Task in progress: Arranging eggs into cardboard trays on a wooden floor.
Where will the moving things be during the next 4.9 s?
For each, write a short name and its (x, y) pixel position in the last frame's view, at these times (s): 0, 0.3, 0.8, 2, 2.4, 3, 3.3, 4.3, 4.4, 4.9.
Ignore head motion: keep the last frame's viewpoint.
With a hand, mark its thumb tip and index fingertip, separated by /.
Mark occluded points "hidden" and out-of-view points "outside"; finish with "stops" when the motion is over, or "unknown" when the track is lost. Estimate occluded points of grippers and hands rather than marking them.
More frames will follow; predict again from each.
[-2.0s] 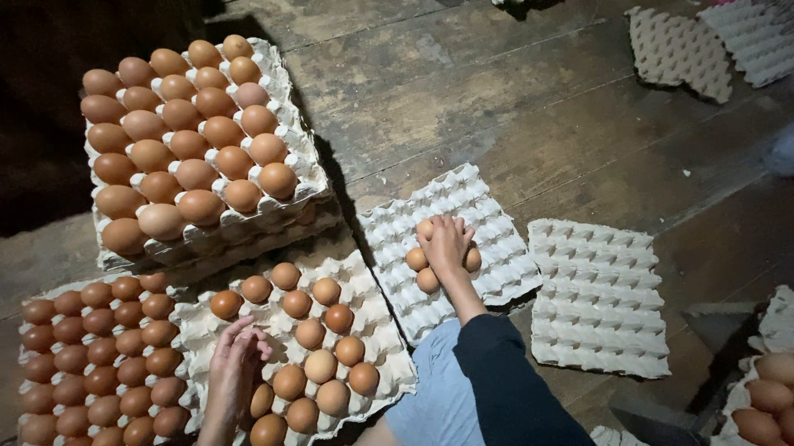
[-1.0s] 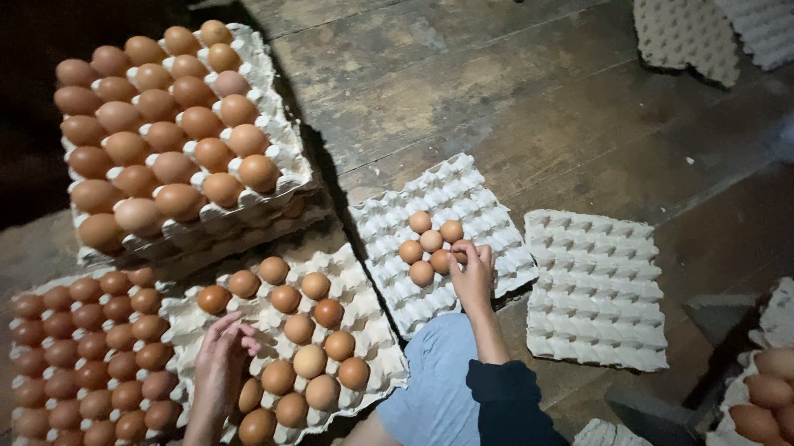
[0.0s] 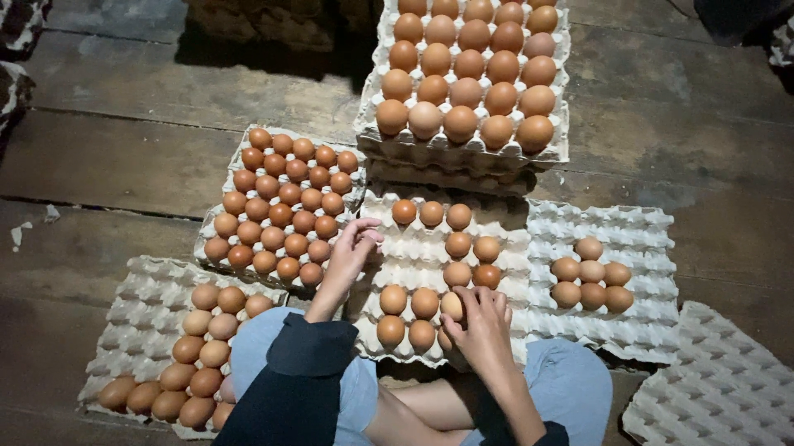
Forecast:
pale cream egg: (453, 305) (455, 302) (490, 292) (617, 279) (614, 250) (602, 245) (594, 244) (565, 239) (558, 244) (551, 242)
left hand: (375, 237)/(379, 222) (394, 250)/(398, 235) (418, 275)/(423, 254) (416, 295)/(421, 274) (412, 294)/(421, 275) (418, 295)/(425, 277) stops
right hand: (444, 319)/(455, 293) (442, 311)/(464, 287) (504, 290)/(493, 275) (609, 282)/(632, 273) (609, 257)/(628, 240) (587, 257)/(597, 246) (597, 250)/(602, 245) (578, 246)/(584, 235) (567, 250)/(575, 240) (550, 249)/(561, 229)

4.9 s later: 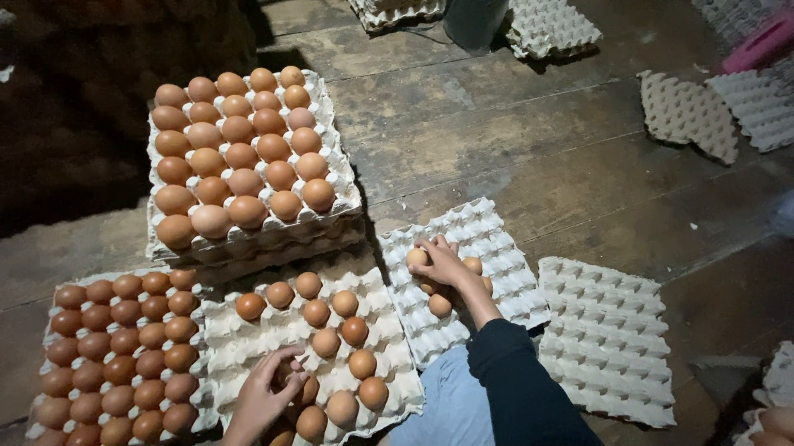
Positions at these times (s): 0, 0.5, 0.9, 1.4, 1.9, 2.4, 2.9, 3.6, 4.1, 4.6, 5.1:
pale cream egg: (418, 259) (414, 259) (423, 246) (443, 254) stops
light pinkish-brown egg: hidden hidden hidden hidden (520, 293) (507, 311) (492, 332) (406, 390) (368, 389) (469, 294) hidden
darker brown egg: (461, 293) (461, 293) (461, 293) (461, 293) (461, 293) (459, 292) (471, 299) (378, 390) (242, 442) (330, 413) (338, 409)
left hand: (304, 378)/(303, 355) (305, 380)/(303, 356) (305, 380)/(304, 356) (306, 378)/(304, 356) (302, 378)/(301, 358) (302, 379)/(301, 358) (301, 375)/(302, 354) (387, 423)/(376, 361) outside/(246, 432) (343, 418)/(342, 397) (350, 413)/(352, 391)
right hand: (413, 268)/(416, 246) (408, 271)/(412, 252) (417, 259)/(419, 237) (447, 261)/(438, 243) (522, 274)/(517, 274) (465, 314)/(468, 279) (482, 315)/(471, 286) (385, 416)/(373, 376) (342, 387)/(330, 375) (461, 303)/(470, 283) (444, 312)/(448, 290)

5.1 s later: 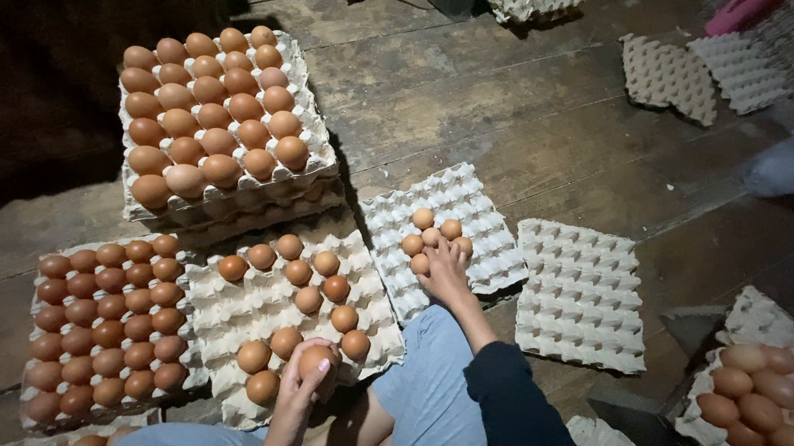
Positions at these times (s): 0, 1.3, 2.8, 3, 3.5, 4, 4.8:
darker brown egg: (315, 363) (313, 367) outside outside outside outside outside
tan brown egg: (463, 248) (472, 237) (80, 436) outside outside outside outside
left hand: (325, 363)/(328, 345) (318, 367)/(322, 348) outside outside outside outside outside
right hand: (423, 274)/(426, 252) (473, 252)/(475, 227) (120, 414)/(104, 384) outside outside outside/(11, 443) (63, 413)/(41, 418)

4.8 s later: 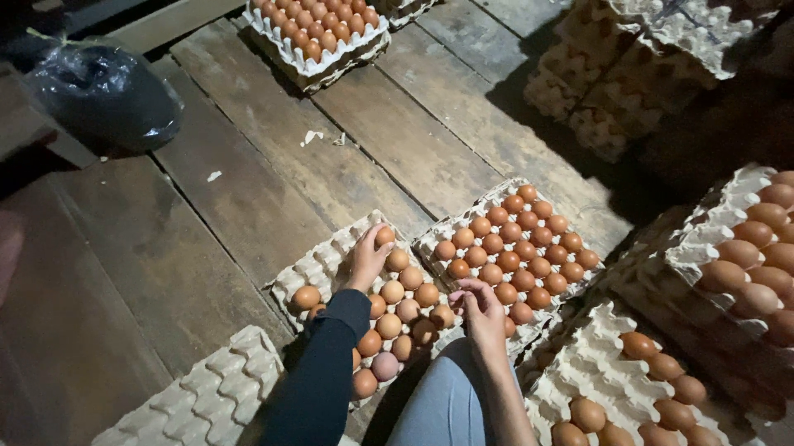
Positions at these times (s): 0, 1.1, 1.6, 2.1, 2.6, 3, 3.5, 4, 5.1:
left hand: (392, 247)/(386, 225) (317, 304)/(303, 304) (414, 299)/(429, 281) (378, 271)/(382, 250) (432, 324)/(440, 307) (432, 284)/(438, 275) (617, 399)/(631, 398) (600, 394)/(600, 388) (593, 394)/(594, 386)
right hand: (468, 294)/(459, 281) (502, 292)/(503, 279) (500, 310)/(498, 295) (504, 313)/(503, 298) (499, 315)/(496, 300) (512, 363)/(509, 345) outside outside outside

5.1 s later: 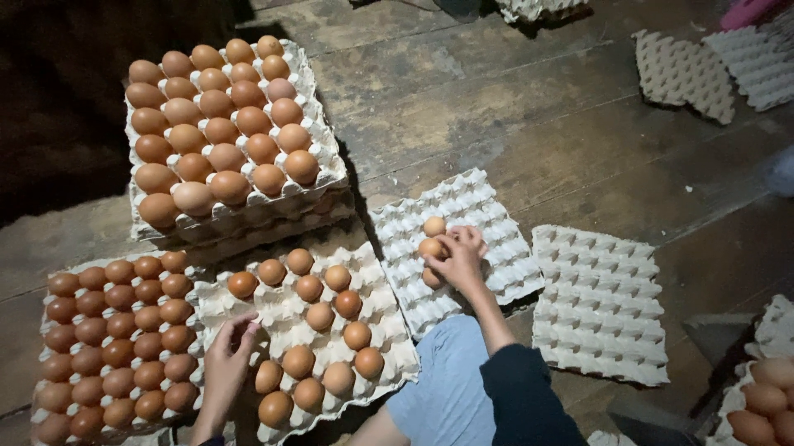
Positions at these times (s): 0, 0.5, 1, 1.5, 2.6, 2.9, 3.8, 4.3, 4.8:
small golden-brown egg: (431, 249) (474, 257) stops
small light brown egg: (432, 276) (432, 276) (434, 271) (474, 224) (451, 216) stops
light tan egg: (298, 362) (298, 362) (298, 362) (298, 362) (298, 362) (298, 362) (298, 362) (289, 348) (321, 333)
orange-brown egg: (268, 375) (268, 375) (268, 375) (268, 375) (268, 375) (268, 375) (268, 375) (258, 361) (247, 361)
left hand: (254, 330)/(255, 320) (256, 327)/(258, 315) (256, 328)/(259, 318) (255, 328)/(258, 318) (250, 328)/(252, 315) (248, 336)/(250, 321) (215, 357)/(220, 344) (281, 362)/(259, 340) (233, 343)/(258, 331)
right hand: (426, 258)/(436, 244) (469, 264)/(480, 249) (437, 288)/(430, 260) (472, 232)/(477, 213) (419, 263)/(409, 250) (358, 318)/(348, 291) (345, 327)/(348, 284) (296, 364)/(276, 337) (329, 323)/(312, 309)

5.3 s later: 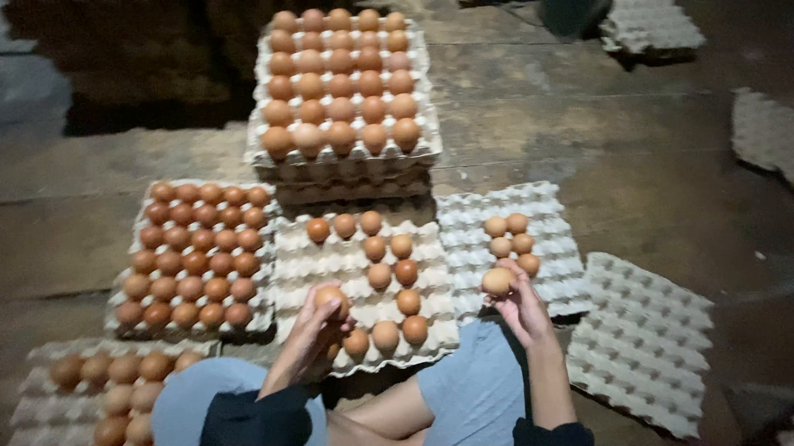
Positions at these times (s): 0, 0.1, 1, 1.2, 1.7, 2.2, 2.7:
light tan egg: (498, 281) (519, 275) (490, 249) stops
orange-brown egg: (330, 301) (331, 299) (381, 301) (443, 305) (508, 284) (553, 246) (541, 241)
left hand: (336, 304)/(337, 283) (338, 304)/(336, 283) (385, 317)/(371, 291) (437, 326)/(426, 291) (418, 305)/(417, 285) (323, 299)/(324, 288) (316, 295)/(320, 287)
right hand: (511, 280)/(501, 262) (530, 274)/(530, 262) (472, 284)/(471, 261) (457, 318)/(444, 290) (495, 292)/(507, 271) (538, 251)/(556, 235) (540, 250)/(545, 232)

